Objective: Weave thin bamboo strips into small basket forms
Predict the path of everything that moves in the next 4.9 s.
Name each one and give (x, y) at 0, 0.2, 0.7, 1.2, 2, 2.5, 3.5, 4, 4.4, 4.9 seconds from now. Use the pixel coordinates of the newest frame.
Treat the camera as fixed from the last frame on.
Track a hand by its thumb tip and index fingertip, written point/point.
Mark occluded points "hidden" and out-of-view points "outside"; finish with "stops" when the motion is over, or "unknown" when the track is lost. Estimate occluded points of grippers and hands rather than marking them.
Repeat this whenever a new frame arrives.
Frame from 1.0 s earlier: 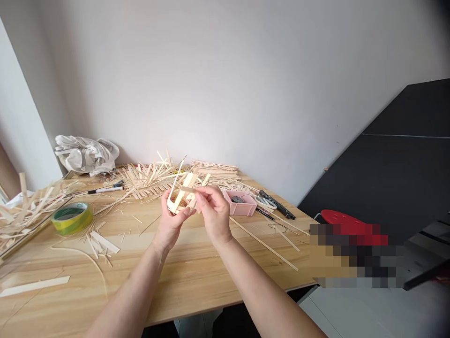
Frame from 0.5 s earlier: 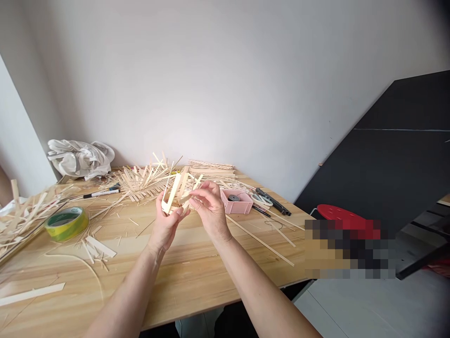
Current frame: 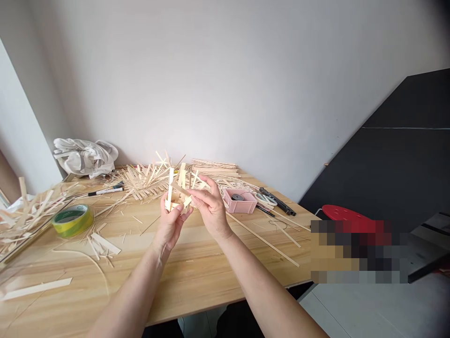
curved bamboo strip: (182, 192) (179, 190) (174, 195) (172, 189) (170, 192) (167, 191) (168, 193) (170, 192) (174, 194) (178, 191)
left hand: (183, 203)/(172, 191) (181, 202)/(171, 192) (182, 203)/(173, 193) (180, 200)/(173, 190) (180, 201)/(172, 190) (178, 199)/(172, 188) (180, 200)/(176, 192) (180, 201)/(178, 195) (184, 203)/(178, 193) (184, 204)/(182, 196)
right hand: (194, 196)/(185, 192) (192, 197)/(183, 192) (184, 198)/(186, 203) (185, 203)/(186, 196) (183, 203)/(181, 203) (185, 200)/(181, 196) (183, 204)/(181, 198) (183, 204)/(181, 198) (188, 204)/(187, 202) (189, 203)/(189, 204)

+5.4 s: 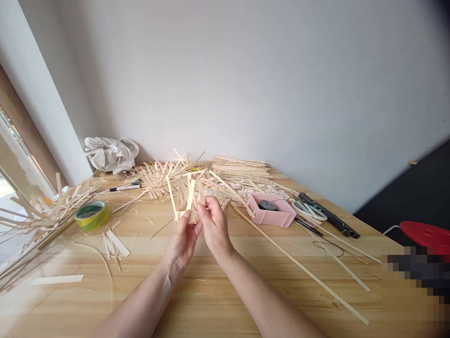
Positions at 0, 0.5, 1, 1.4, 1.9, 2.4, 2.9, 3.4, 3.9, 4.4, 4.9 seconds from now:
curved bamboo strip: (187, 210) (186, 227) (191, 235) (191, 240) (181, 220) (185, 202) (187, 206) (183, 205) (178, 207) stops
left hand: (190, 210)/(191, 205) (180, 206)/(180, 205) (181, 204)/(183, 202) (188, 206)/(185, 204) (194, 211)/(189, 207) (191, 210)/(183, 200) (193, 210)/(181, 199) (190, 209)/(182, 199) (192, 209)/(184, 201) (191, 209)/(184, 203) (190, 209)/(182, 197)
right hand: (198, 206)/(197, 207) (191, 217)/(179, 207) (192, 220)/(178, 217) (198, 221)/(181, 221) (191, 222)/(191, 227) (194, 211)/(194, 214) (194, 210)/(193, 212) (194, 209)/(193, 213) (193, 214)/(189, 213) (192, 214)/(193, 218) (192, 213)/(199, 217)

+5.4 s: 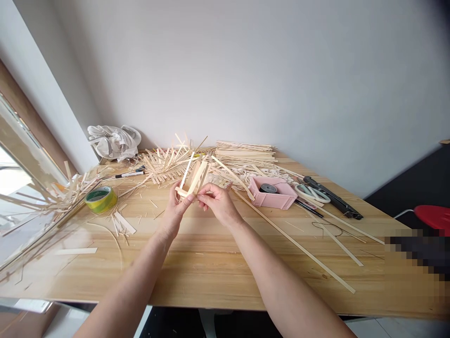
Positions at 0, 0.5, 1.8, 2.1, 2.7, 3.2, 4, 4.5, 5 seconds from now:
partly woven bamboo basket: (191, 186) (175, 204) (174, 215) (173, 214) (173, 211) (175, 211) stops
curved bamboo strip: (184, 193) (172, 218) (175, 227) (173, 226) (175, 222) (172, 223) (175, 222) stops
left hand: (192, 194)/(184, 181) (181, 220)/(174, 201) (174, 233)/(172, 204) (174, 228)/(174, 205) (174, 225)/(176, 208) (163, 225)/(158, 209) (170, 223)/(169, 228) (167, 221)/(169, 224) (166, 220)/(163, 228)
right hand: (196, 195)/(200, 197) (185, 215)/(190, 217) (181, 222)/(184, 226) (181, 223)/(184, 227) (181, 220)/(185, 222) stops

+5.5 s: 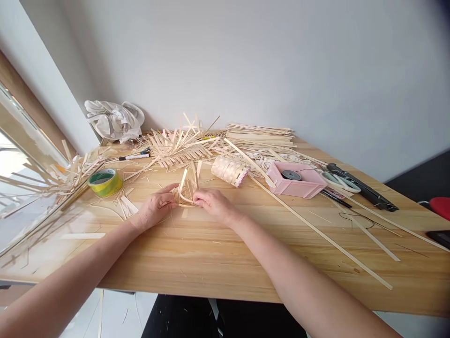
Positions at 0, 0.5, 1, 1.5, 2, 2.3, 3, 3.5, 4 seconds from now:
partly woven bamboo basket: (186, 192) (186, 191) (187, 191) (187, 187) (187, 185) (187, 185) (189, 187) (188, 188) (187, 182)
curved bamboo strip: (186, 205) (185, 204) (187, 202) (187, 199) (187, 196) (187, 197) (190, 200) (188, 199) (187, 192)
left hand: (176, 202)/(177, 207) (177, 204)/(184, 205) (177, 201)/(187, 200) (177, 198)/(174, 205) (176, 196)/(175, 203) (177, 195)/(174, 201) (181, 199)/(180, 204) (179, 198)/(178, 202) (180, 193)/(177, 197)
right hand: (196, 201)/(199, 208) (192, 200)/(195, 204) (196, 202)/(194, 208) (195, 197)/(195, 203) (197, 195)/(197, 201) (198, 196)/(199, 201) (201, 198)/(202, 202) (198, 197)/(202, 200) (197, 190)/(200, 192)

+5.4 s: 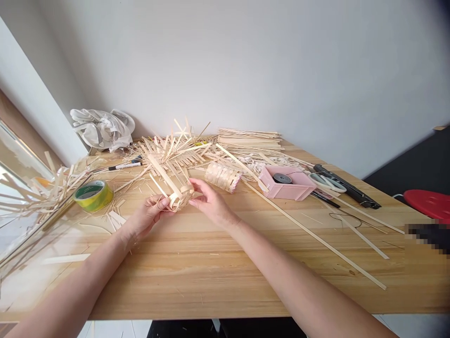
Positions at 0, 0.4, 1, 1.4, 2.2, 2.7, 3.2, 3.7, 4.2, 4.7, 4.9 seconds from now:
partly woven bamboo basket: (179, 193) (178, 193) (185, 190) (190, 186) (194, 187) (192, 178) (189, 177) (113, 158) (176, 176) (196, 197) (203, 199)
curved bamboo strip: (188, 182) (187, 180) (207, 172) (214, 169) (216, 164) (200, 154) (210, 157) (203, 217) (199, 227) stops
left hand: (171, 200)/(175, 203) (155, 192)/(176, 198) (165, 195)/(170, 194) (161, 193)/(166, 191) (189, 210)/(199, 162) (197, 196)/(189, 159) (196, 192)/(186, 160) (132, 165)/(95, 138) (185, 187)/(173, 149) (210, 218)/(189, 161) (211, 217)/(190, 162)
right hand: (188, 201)/(186, 180) (185, 203)/(187, 180) (188, 199)/(193, 174) (194, 190)/(202, 170) (202, 185)/(205, 166) (207, 185)/(210, 159) (215, 178)/(218, 158) (206, 193)/(203, 183) (227, 175)/(223, 158) (205, 238)/(202, 168) (203, 226)/(197, 176)

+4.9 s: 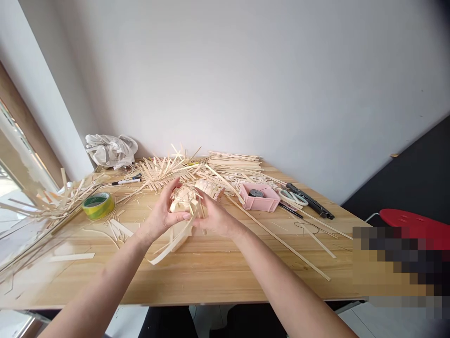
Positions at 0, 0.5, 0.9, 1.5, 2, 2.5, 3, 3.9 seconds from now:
partly woven bamboo basket: (186, 203) (181, 204) (180, 204) (190, 189) (191, 189) (192, 189) (201, 187) (197, 192)
left hand: (190, 213)/(180, 177) (179, 218)/(173, 181) (182, 214)/(181, 186) (191, 203)/(188, 172) (202, 197)/(202, 188) unknown
right hand: (186, 223)/(184, 187) (183, 219)/(185, 189) (179, 216)/(184, 188) (180, 203)/(191, 173) (184, 200)/(195, 171) (186, 207)/(191, 179) (193, 201)/(196, 184) (196, 203)/(200, 186)

